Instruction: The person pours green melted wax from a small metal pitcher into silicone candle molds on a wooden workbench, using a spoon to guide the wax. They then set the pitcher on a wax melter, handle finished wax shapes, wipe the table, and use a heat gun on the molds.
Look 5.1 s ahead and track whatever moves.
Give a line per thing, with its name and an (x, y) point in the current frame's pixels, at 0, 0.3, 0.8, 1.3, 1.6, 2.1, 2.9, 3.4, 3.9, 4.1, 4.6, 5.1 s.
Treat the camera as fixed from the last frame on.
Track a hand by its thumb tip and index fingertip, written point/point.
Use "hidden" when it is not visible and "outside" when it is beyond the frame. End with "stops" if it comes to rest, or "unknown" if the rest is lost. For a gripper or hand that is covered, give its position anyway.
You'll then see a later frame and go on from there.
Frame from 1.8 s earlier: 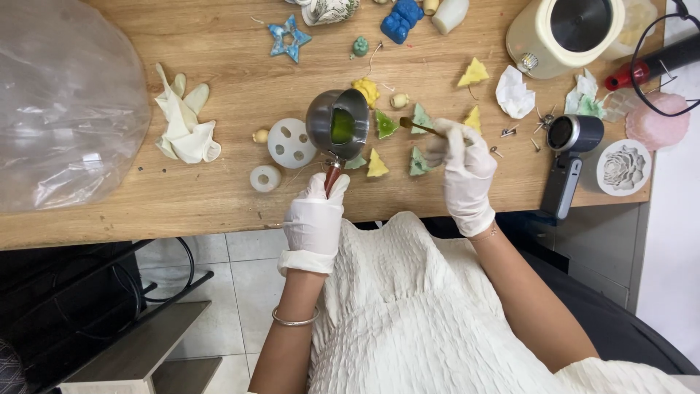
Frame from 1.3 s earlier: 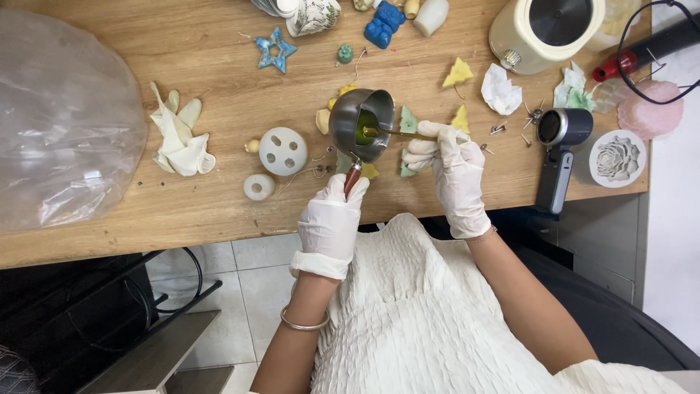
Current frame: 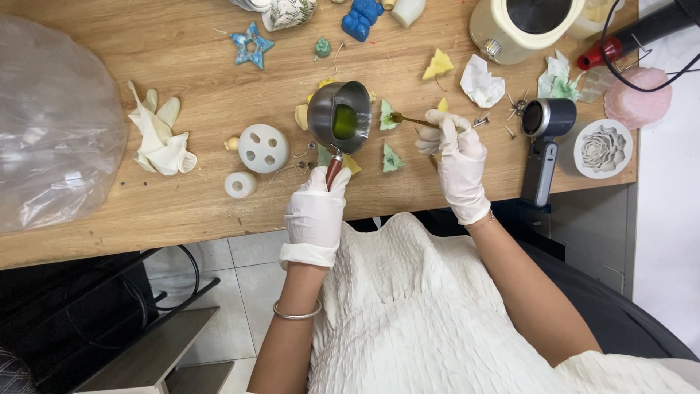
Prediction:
small metal pitcher with wooden handle: (339, 117) (340, 116) (338, 117) (339, 117) (340, 117) (362, 117) (342, 113) (332, 115) (331, 116) (333, 115) (357, 107) (362, 101)
long gold spoon: (434, 126) (428, 131) (431, 133) (430, 133) (433, 130) (424, 126) (437, 123) (433, 125) (421, 130) (419, 128) (415, 120) (434, 115)
left hand: (346, 174)/(333, 177) (347, 174)/(332, 178) (347, 175)/(332, 179) (347, 174)/(333, 178) (348, 176)/(333, 176) (364, 174)/(349, 178) (349, 169)/(332, 174) (340, 173)/(326, 177) (339, 176)/(324, 179) (341, 175)/(326, 180) (359, 167)/(342, 173) (363, 157)/(345, 163)
right hand: (447, 120)/(432, 117) (437, 126)/(425, 124) (431, 127)/(423, 122) (428, 131)/(422, 123) (435, 126)/(427, 119) (455, 123)/(431, 119) (477, 116)/(453, 116) (456, 117)/(437, 118) (417, 132)/(412, 120) (415, 130)/(411, 117) (443, 115)/(420, 112) (472, 110)/(446, 108)

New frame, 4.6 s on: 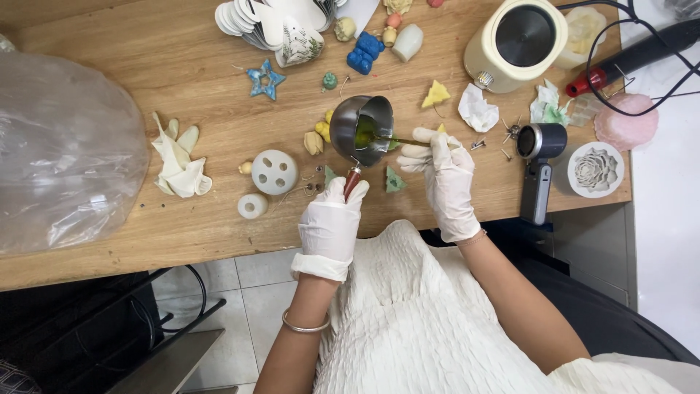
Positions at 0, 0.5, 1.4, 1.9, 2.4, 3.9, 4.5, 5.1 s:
small metal pitcher with wooden handle: (361, 131) (365, 126) (330, 134) (340, 128) (367, 122) (341, 140) (344, 140) (357, 138)
long gold spoon: (415, 142) (432, 137) (427, 129) (430, 129) (421, 131) (435, 144) (438, 145) (450, 139)
left hand: (364, 186)/(348, 192) (367, 177)/(351, 183) (344, 185)/(329, 190) (351, 179)/(339, 188) (370, 177)/(357, 181) (350, 192)/(337, 198) (352, 192)/(339, 196) (362, 192)/(348, 197)
right hand: (440, 137)/(419, 135) (467, 132)/(443, 131) (443, 120)/(426, 123) (445, 128)/(432, 122) (450, 124)/(429, 124) (451, 138)/(434, 138) (443, 146)/(435, 139) (481, 139)/(458, 133)

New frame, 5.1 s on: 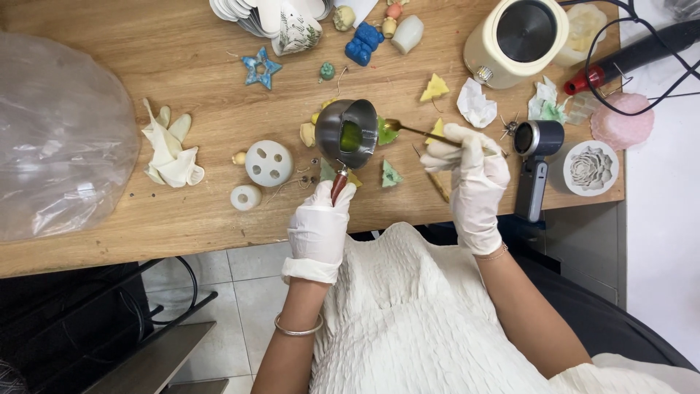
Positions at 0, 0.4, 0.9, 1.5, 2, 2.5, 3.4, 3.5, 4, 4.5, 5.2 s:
small metal pitcher with wooden handle: (347, 134) (358, 133) (357, 133) (328, 135) (326, 135) (327, 137) (327, 137) (327, 137) (327, 137) (331, 138) (333, 139)
long gold spoon: (441, 138) (416, 141) (422, 138) (434, 133) (416, 129) (423, 145) (409, 145) (409, 145) (408, 146) (407, 156) (426, 146)
left hand: (351, 189)/(337, 194) (361, 189)/(346, 194) (359, 187)/(346, 192) (336, 188)/(322, 190) (333, 190)/(321, 192) (334, 191)/(323, 195) stops
right hand: (472, 138)/(450, 131) (440, 139)/(421, 134) (455, 132)/(433, 131) (459, 126)/(441, 126) (420, 128)/(411, 122) (429, 150)/(422, 139) (406, 149)/(401, 138) (407, 148)/(403, 139) (405, 151)/(401, 140) (407, 162)/(403, 149) (432, 148)/(426, 140)

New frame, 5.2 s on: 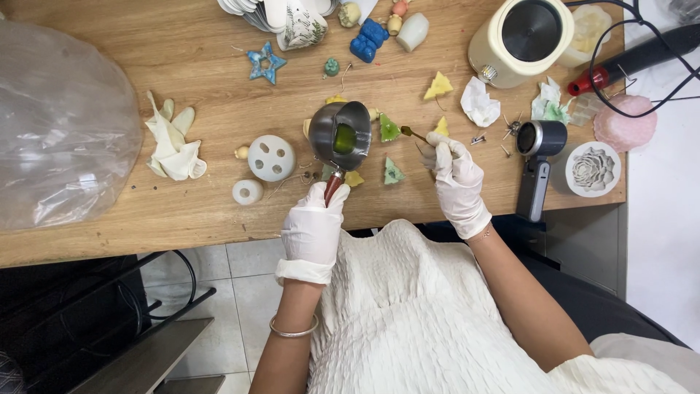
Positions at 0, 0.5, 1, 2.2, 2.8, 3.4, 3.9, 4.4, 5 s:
small metal pitcher with wooden handle: (340, 136) (347, 137) (349, 138) (354, 144) (361, 154) (373, 159) (375, 160) (360, 155) (360, 157)
long gold spoon: (433, 144) (420, 147) (398, 155) (425, 193) (433, 196) (418, 179) (419, 182) (432, 185) (425, 191)
left hand: (345, 189)/(332, 192) (350, 192)/(335, 193) (344, 196)/(329, 196) (344, 195)/(330, 194) (356, 206)/(340, 207) (361, 211)/(345, 212) (363, 212)/(347, 215) (352, 204)/(335, 205) (353, 207)/(334, 209)
right hand: (439, 147)/(433, 138) (457, 147)/(436, 141) (430, 155)/(412, 150) (448, 196)/(434, 190) (452, 216)/(444, 200) (451, 184)/(431, 174) (452, 183)/(432, 176) (460, 187)/(444, 181) (432, 200)/(428, 188)

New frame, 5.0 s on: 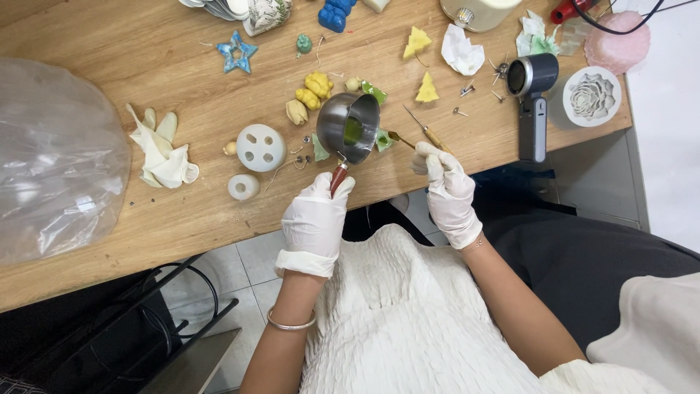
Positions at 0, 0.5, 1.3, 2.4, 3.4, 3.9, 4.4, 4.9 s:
long gold spoon: (420, 151) (409, 139) (418, 139) (428, 139) (409, 136) (423, 144) (410, 150) (411, 160)
right hand: (429, 158)/(423, 148) (444, 138)/(423, 133) (454, 134)/(434, 132) (462, 143)/(443, 135) (441, 132)/(420, 128) (456, 139)/(437, 138) (424, 152)/(414, 144) (418, 160)/(411, 151)

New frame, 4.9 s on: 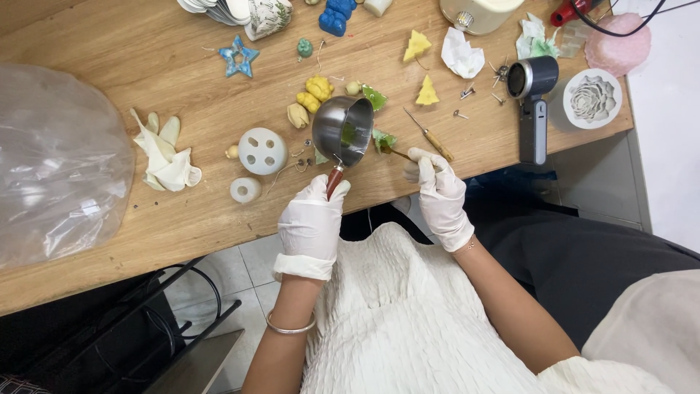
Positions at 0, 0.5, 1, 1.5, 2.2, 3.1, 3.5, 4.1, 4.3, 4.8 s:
small metal pitcher with wooden handle: (342, 131) (364, 129) (366, 129) (354, 130) (349, 132) (355, 131) (362, 126) (358, 126) (346, 129) (337, 131)
long gold spoon: (415, 161) (420, 139) (417, 143) (433, 143) (421, 159) (421, 152) (415, 139) (407, 145) (419, 145) (408, 146)
left hand: (345, 184)/(330, 188) (360, 185)/(350, 183) (362, 183)/(350, 183) (355, 180)/(343, 179) (351, 182)/(337, 182) (354, 183)/(342, 182) (360, 182)/(347, 175) (357, 180)/(341, 169) (348, 180)/(333, 171) (340, 182)/(323, 172)
right hand: (421, 161)/(414, 153) (452, 139)/(431, 134) (446, 141)/(425, 137) (468, 141)/(449, 137) (419, 168)/(416, 154) (451, 160)/(434, 149) (445, 139)/(426, 132) (440, 140)/(418, 139) (454, 142)/(433, 138) (418, 149)/(411, 140)

